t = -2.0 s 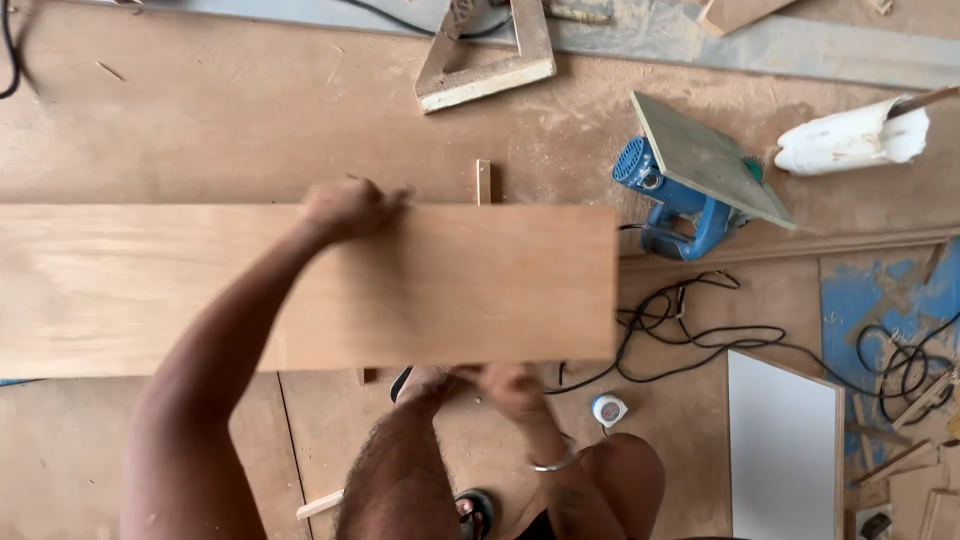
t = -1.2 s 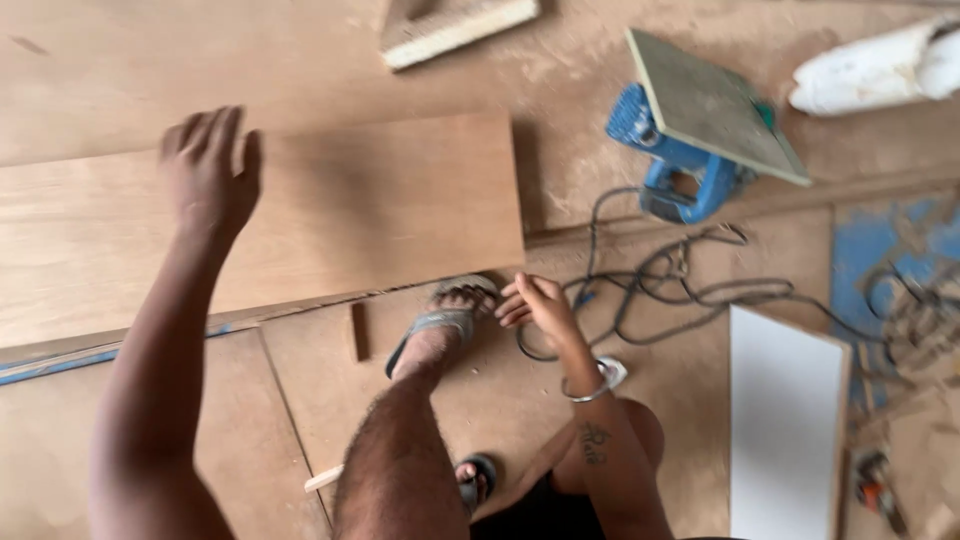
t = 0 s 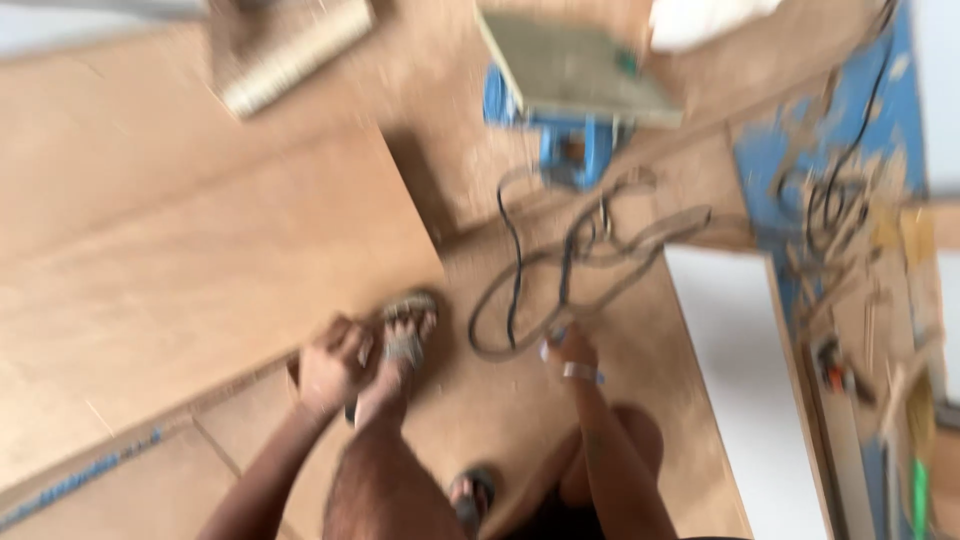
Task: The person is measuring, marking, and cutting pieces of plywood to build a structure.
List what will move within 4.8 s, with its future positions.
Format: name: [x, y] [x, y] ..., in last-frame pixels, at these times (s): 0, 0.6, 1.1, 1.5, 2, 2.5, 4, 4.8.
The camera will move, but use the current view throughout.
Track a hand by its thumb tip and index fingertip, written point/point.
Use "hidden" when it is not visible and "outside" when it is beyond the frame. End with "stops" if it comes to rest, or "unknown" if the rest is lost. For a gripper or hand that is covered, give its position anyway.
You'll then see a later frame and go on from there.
blue and white tape measure: [554, 343] [362, 365] [605, 339] [474, 371] [434, 419] [466, 331] [376, 256] [373, 240]
blue marker pen: [558, 333] [547, 324] [536, 315] [525, 305] hidden hidden [467, 164] [465, 173]
left hand: [374, 338]/[370, 329] [354, 347]/[372, 348] unknown
right hand: [543, 332]/[568, 329] [362, 354]/[371, 339] [595, 335]/[591, 326] [479, 353]/[479, 354] [480, 304]/[466, 298] unknown

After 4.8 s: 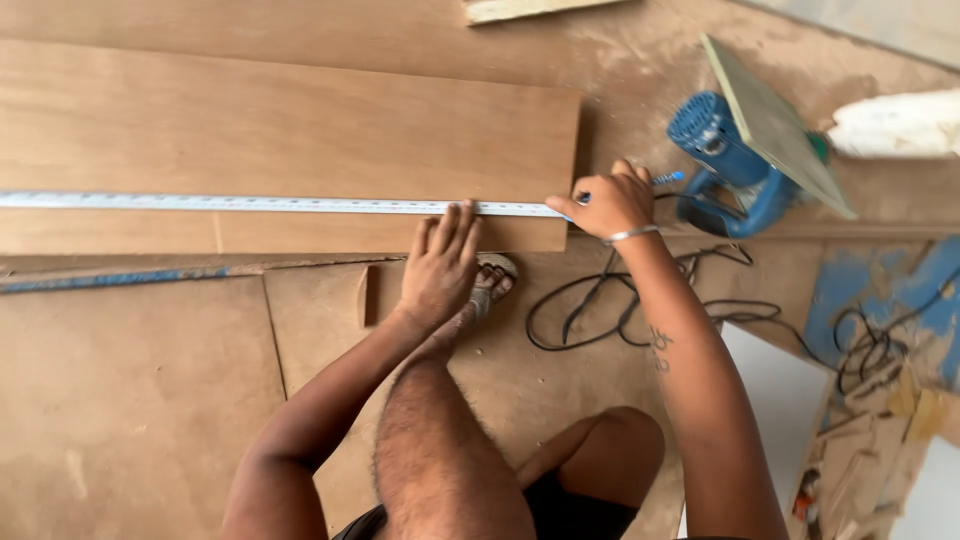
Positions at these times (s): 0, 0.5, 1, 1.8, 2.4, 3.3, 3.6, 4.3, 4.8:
blue and white tape measure: [582, 206] [582, 209] [585, 213] [564, 215] [563, 217] [585, 219] [566, 220] [520, 218] [514, 215]
blue marker pen: [665, 179] [665, 188] [637, 186] [585, 224] [581, 228] [544, 190] [530, 180] [556, 227] [556, 227]
left hand: [469, 262]/[476, 215] [465, 255]/[471, 217] [458, 254]/[470, 218] [463, 253]/[479, 219] [470, 264]/[507, 223] [464, 267]/[504, 223] [462, 268]/[503, 223] [470, 264]/[504, 219] [459, 250]/[476, 213]
right hand: [551, 205]/[581, 205] [559, 208]/[582, 205] [715, 161]/[656, 147] [564, 212]/[552, 204] [564, 221]/[552, 210] [564, 202]/[567, 192] [559, 188]/[563, 183] [544, 219]/[536, 210] [543, 221]/[527, 207]

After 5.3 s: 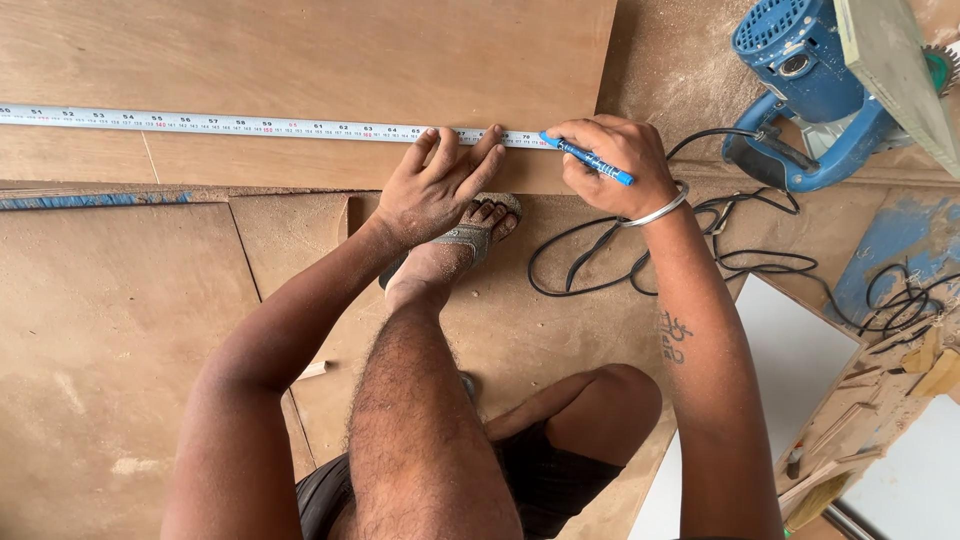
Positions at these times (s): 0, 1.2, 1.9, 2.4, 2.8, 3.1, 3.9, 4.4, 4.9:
blue and white tape measure: [535, 141] [525, 141] [652, 142] [652, 145] [654, 145] [655, 147] [552, 143] [620, 146] [626, 138]
blue marker pen: [588, 158] [574, 154] [575, 154] [575, 156] [577, 154] [575, 156] [590, 152] [670, 220] [691, 233]
left hand: [473, 180]/[497, 141] [475, 167]/[506, 142] [473, 163]/[506, 140] [477, 165]/[506, 140] [480, 164]/[506, 141] [479, 166]/[507, 142] [473, 168]/[505, 139] [456, 173]/[500, 137] [462, 153]/[504, 129]
right hand: [572, 150]/[554, 133] [556, 148]/[539, 132] [558, 148]/[541, 132] [557, 145]/[542, 131] [557, 146]/[543, 131] [558, 147]/[544, 131] [568, 147]/[557, 128] [690, 224]/[673, 211] [716, 233]/[696, 229]

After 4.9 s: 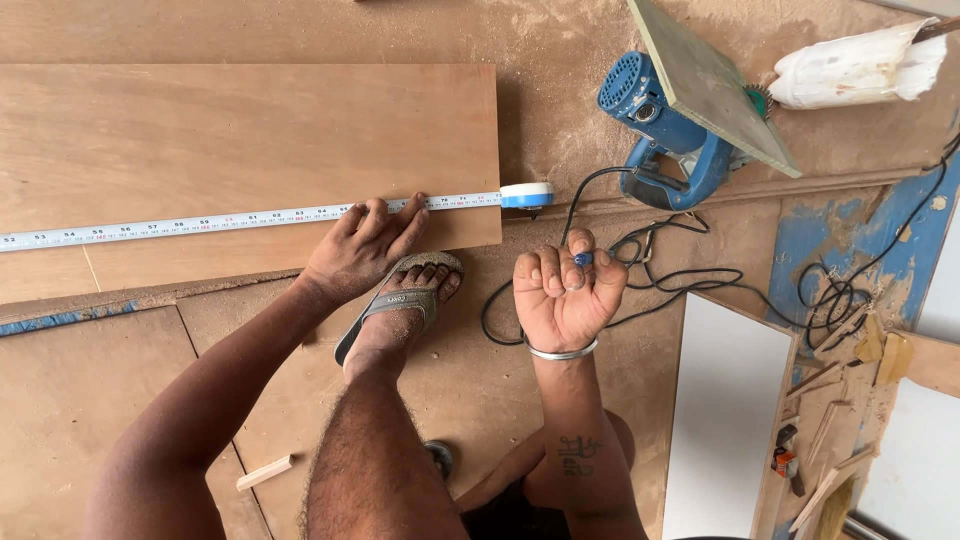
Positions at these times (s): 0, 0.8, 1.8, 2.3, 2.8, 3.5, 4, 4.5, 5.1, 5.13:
blue and white tape measure: [526, 195] [560, 181] [560, 178] [556, 170] [562, 174] [459, 215] [544, 205] [438, 211] [531, 196] [531, 196]
blue marker pen: [583, 260] [524, 288] [521, 278] [624, 399] [569, 329] [501, 244] [492, 227] [484, 218] stops
left hand: [391, 232]/[420, 205] [400, 206]/[437, 175] [401, 197]/[442, 169] [398, 196]/[438, 166] [401, 202]/[439, 169] [400, 257]/[423, 218] [404, 262]/[423, 218] [410, 261]/[427, 217] stops
right hand: [604, 255]/[585, 255] [514, 272]/[493, 274] [502, 265]/[487, 264] [588, 373]/[593, 350] unknown

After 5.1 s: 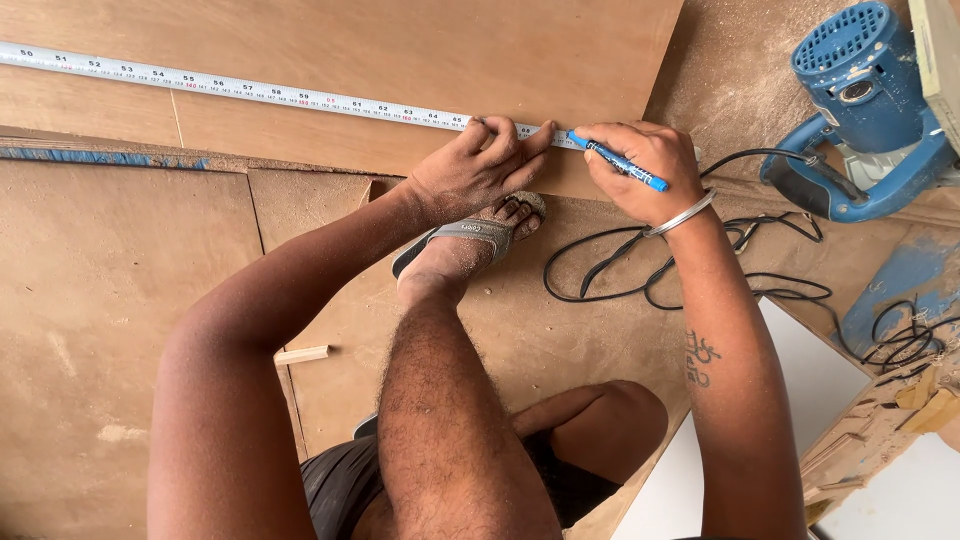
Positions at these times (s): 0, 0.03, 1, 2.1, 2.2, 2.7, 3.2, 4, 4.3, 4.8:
long plywood board: [338, 81] [338, 81] [338, 81] [338, 81] [338, 81] [338, 81] [338, 81] [338, 81] [338, 81] [485, 24]
blue and white tape measure: [693, 154] [693, 155] [575, 137] [620, 285] [600, 287] [679, 325] [653, 360] [613, 417] stops
blue marker pen: [618, 160] [618, 161] [618, 160] [585, 278] [572, 273] [645, 312] [576, 309] [583, 292] [586, 269] [672, 193]
left hand: [507, 181]/[539, 146] [508, 183]/[539, 147] [512, 197]/[539, 148] [463, 281]/[473, 262] [462, 279]/[468, 261] [449, 269]/[449, 269] outside outside outside outside
right hand: [588, 150]/[583, 131] [588, 150]/[583, 132] [586, 149]/[583, 131] [550, 272]/[552, 260] [546, 258]/[553, 253] [609, 284]/[627, 271] [556, 306]/[579, 293] [564, 281]/[587, 275] [573, 245]/[562, 240] [620, 155]/[609, 180]

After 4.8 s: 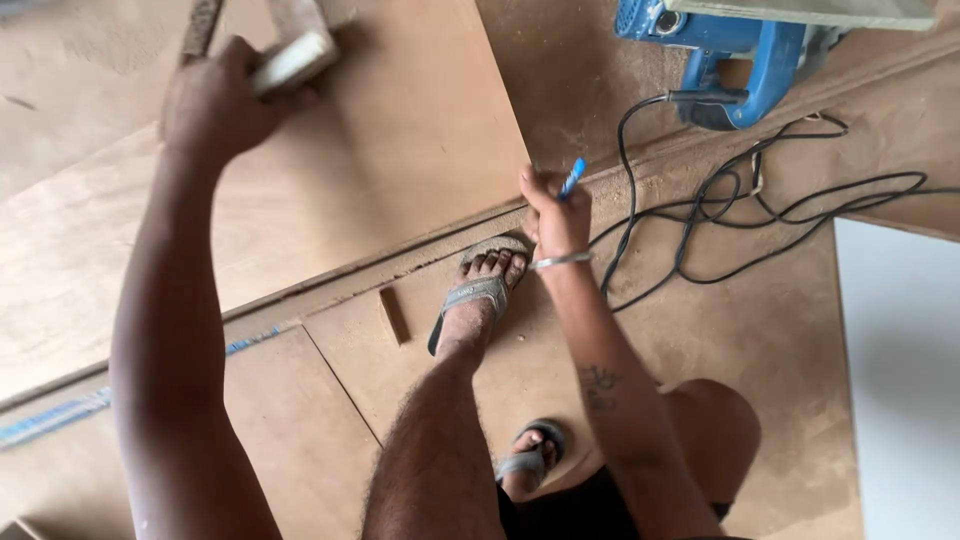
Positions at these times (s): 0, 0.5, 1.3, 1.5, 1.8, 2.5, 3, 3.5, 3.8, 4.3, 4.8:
long plywood board: [278, 172] [276, 200] [264, 205] stops
blue marker pen: [571, 179] [583, 190] [660, 292] [669, 296] [679, 302] [671, 324] stops
wooden triangle square with white edge: [255, 45] [284, 57] [171, 65] [193, 107] [240, 143] [413, 179] [425, 179] [430, 173] [435, 171] stops
left hand: [309, 102]/[255, 68] [347, 110]/[296, 77] [234, 129]/[233, 144] [212, 145]/[230, 172] [230, 200]/[276, 195] [453, 255]/[432, 212] [456, 247]/[440, 209] [472, 246]/[440, 212] [474, 248]/[442, 213] [463, 239]/[444, 210] [485, 244]/[446, 213]
right hand: [526, 170]/[532, 194] [544, 179]/[545, 202] [642, 284]/[640, 286] [660, 295]/[663, 300] [660, 309]/[674, 307] [514, 255]/[521, 230] [493, 239]/[490, 212] [512, 232]/[501, 213] [514, 231]/[505, 212] stops

